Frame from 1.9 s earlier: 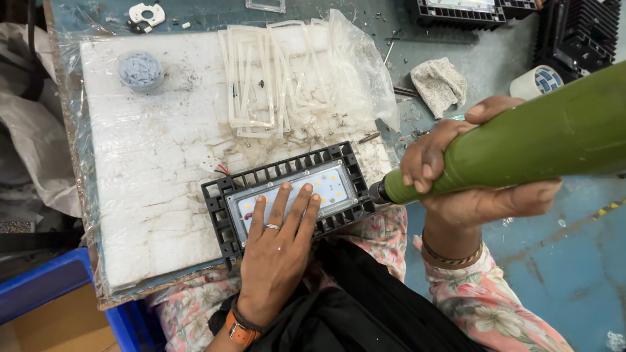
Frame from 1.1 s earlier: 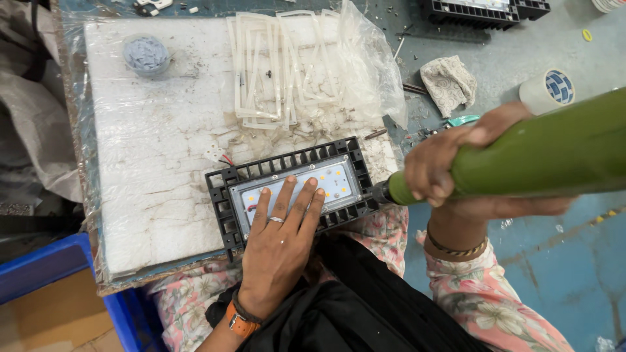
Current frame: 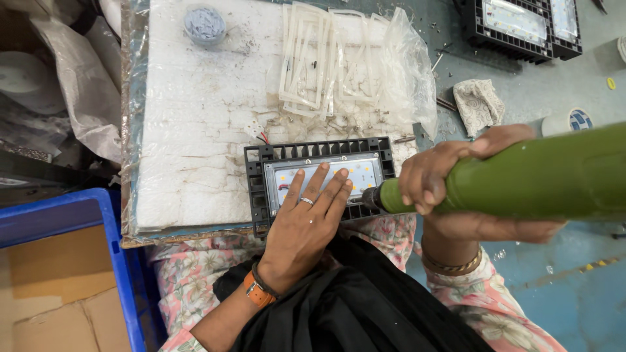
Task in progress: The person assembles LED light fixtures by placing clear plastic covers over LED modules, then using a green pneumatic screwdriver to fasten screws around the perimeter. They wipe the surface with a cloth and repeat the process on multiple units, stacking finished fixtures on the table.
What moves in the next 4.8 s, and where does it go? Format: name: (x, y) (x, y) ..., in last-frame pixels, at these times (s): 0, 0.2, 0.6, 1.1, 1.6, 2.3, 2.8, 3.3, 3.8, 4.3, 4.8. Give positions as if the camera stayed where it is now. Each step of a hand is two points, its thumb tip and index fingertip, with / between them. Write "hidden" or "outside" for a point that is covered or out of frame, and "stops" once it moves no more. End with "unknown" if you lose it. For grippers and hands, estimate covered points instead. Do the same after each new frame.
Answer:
green pneumatic screwdriver: (509, 180) (516, 145) (508, 84) (497, 72) (443, 82) (464, 148) (469, 171) (472, 167) (450, 175) (427, 172) (410, 186)
left hand: (332, 213)/(345, 180) (332, 214)/(345, 183) (332, 216)/(345, 185) (333, 216)/(345, 185) (342, 214)/(347, 185) (315, 221)/(319, 180) (302, 233)/(306, 179) (304, 235)/(305, 178) (302, 235)/(304, 181) stops
right hand: (583, 217)/(481, 155) outside/(531, 97) (553, 126)/(472, 69) (568, 114)/(474, 48) (534, 112)/(430, 59) (621, 156)/(520, 100) (599, 211)/(506, 123) (606, 226)/(476, 160) (594, 213)/(471, 130) (568, 208)/(447, 117) (541, 227)/(412, 151)

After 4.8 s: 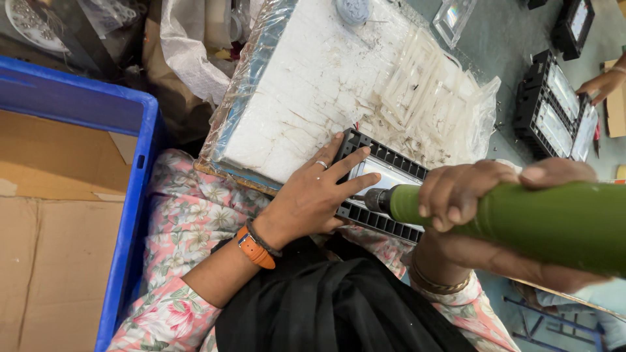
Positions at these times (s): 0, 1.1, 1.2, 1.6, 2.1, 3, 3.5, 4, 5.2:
green pneumatic screwdriver: (509, 213) (615, 169) (616, 175) outside outside (612, 177) outside outside (577, 86)
left hand: (338, 219)/(378, 177) (370, 120)/(373, 118) (366, 124)/(368, 121) (383, 123)/(384, 120) (402, 114)/(404, 116) (379, 137)/(382, 159) (382, 143)/(382, 165) (395, 160)/(393, 156) (377, 193)/(370, 139)
right hand: (622, 283)/(534, 185) outside outside outside outside outside outside outside (620, 136)/(532, 64)

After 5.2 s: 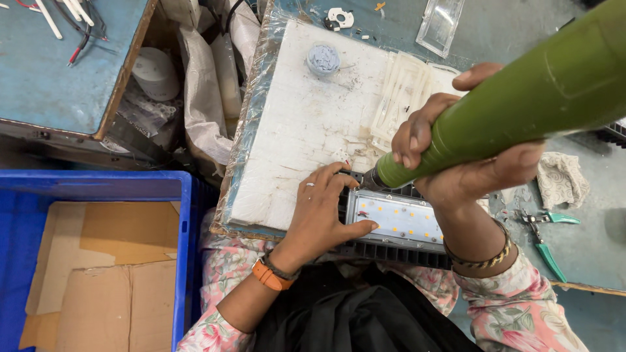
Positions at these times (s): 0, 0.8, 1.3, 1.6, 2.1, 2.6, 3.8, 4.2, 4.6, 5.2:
green pneumatic screwdriver: (499, 110) (485, 127) (592, 152) (616, 138) (551, 160) (520, 168) (564, 183) (546, 175) (617, 203) outside
left hand: (372, 226)/(353, 177) (374, 226)/(355, 165) (375, 228)/(356, 169) (378, 225)/(357, 174) (377, 221)/(359, 169) (379, 218)/(361, 167) (379, 222)/(360, 169) (379, 226)/(361, 171) (370, 229)/(351, 174) (372, 232)/(351, 178)
right hand: (544, 157)/(460, 92) (538, 183)/(440, 112) outside/(549, 113) outside/(534, 133) outside/(537, 135) outside/(530, 133) outside/(600, 149) (610, 177)/(585, 165) outside outside

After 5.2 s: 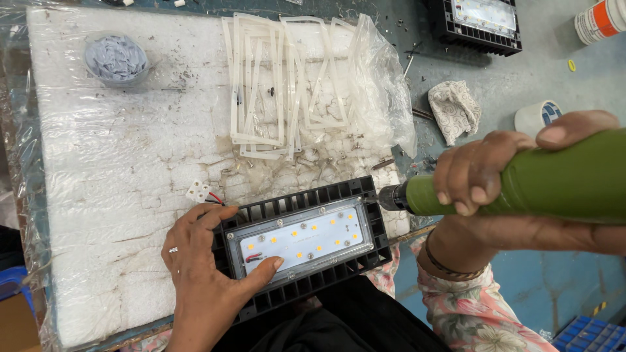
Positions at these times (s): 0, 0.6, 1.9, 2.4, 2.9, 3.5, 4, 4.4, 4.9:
green pneumatic screwdriver: (518, 186) (510, 183) (493, 236) (475, 231) (495, 246) (522, 259) (544, 250) (593, 238) (616, 250)
left hand: (276, 265)/(228, 211) (277, 270)/(229, 217) outside unknown
right hand: outside/(544, 142) outside/(525, 141) (513, 293)/(434, 217) (511, 229)/(470, 206) (534, 243)/(496, 218) (568, 284)/(516, 221) (607, 296)/(522, 221) outside/(549, 215) outside/(621, 216)

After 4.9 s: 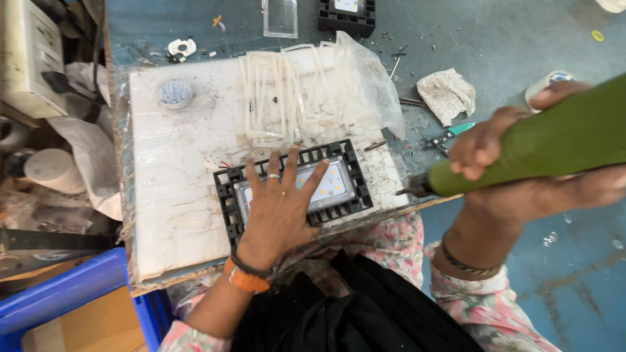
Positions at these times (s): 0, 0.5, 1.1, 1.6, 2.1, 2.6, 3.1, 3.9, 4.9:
green pneumatic screwdriver: (533, 147) (471, 126) (426, 142) (446, 134) (420, 143) (386, 155) (417, 131) (368, 140) (357, 115)
left hand: (322, 229)/(328, 157) (318, 227)/(327, 155) (319, 223)/(322, 152) (313, 230)/(309, 159) (299, 226)/(304, 164) (297, 223)/(301, 161) (297, 244)/(293, 171) (280, 233)/(287, 178) (282, 241)/(272, 181)
right hand: outside/(533, 116) (539, 164)/(447, 109) (514, 184)/(448, 120) (504, 170)/(430, 112) (493, 184)/(409, 119) (479, 171)/(362, 135) (472, 169)/(379, 126) (422, 168)/(350, 125) (382, 163)/(303, 120)

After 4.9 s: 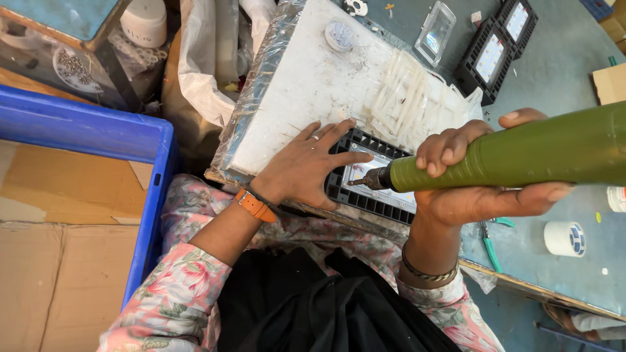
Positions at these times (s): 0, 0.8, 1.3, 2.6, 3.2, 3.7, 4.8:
green pneumatic screwdriver: (509, 156) (479, 184) (562, 126) hidden hidden outside outside
black LED light fixture with clear cover: (381, 180) (381, 180) (381, 180) (461, 199) (578, 166) (562, 125) hidden
left hand: (331, 208)/(370, 156) (332, 208)/(371, 157) (329, 200)/(366, 151) (259, 125)/(252, 94) (351, 200)/(361, 166) (336, 198)/(344, 175) (405, 192)/(398, 143)
right hand: (575, 198)/(502, 131) (556, 244)/(490, 146) outside/(586, 91) (415, 233)/(469, 207) (539, 164)/(581, 166) (538, 77)/(554, 87) unknown

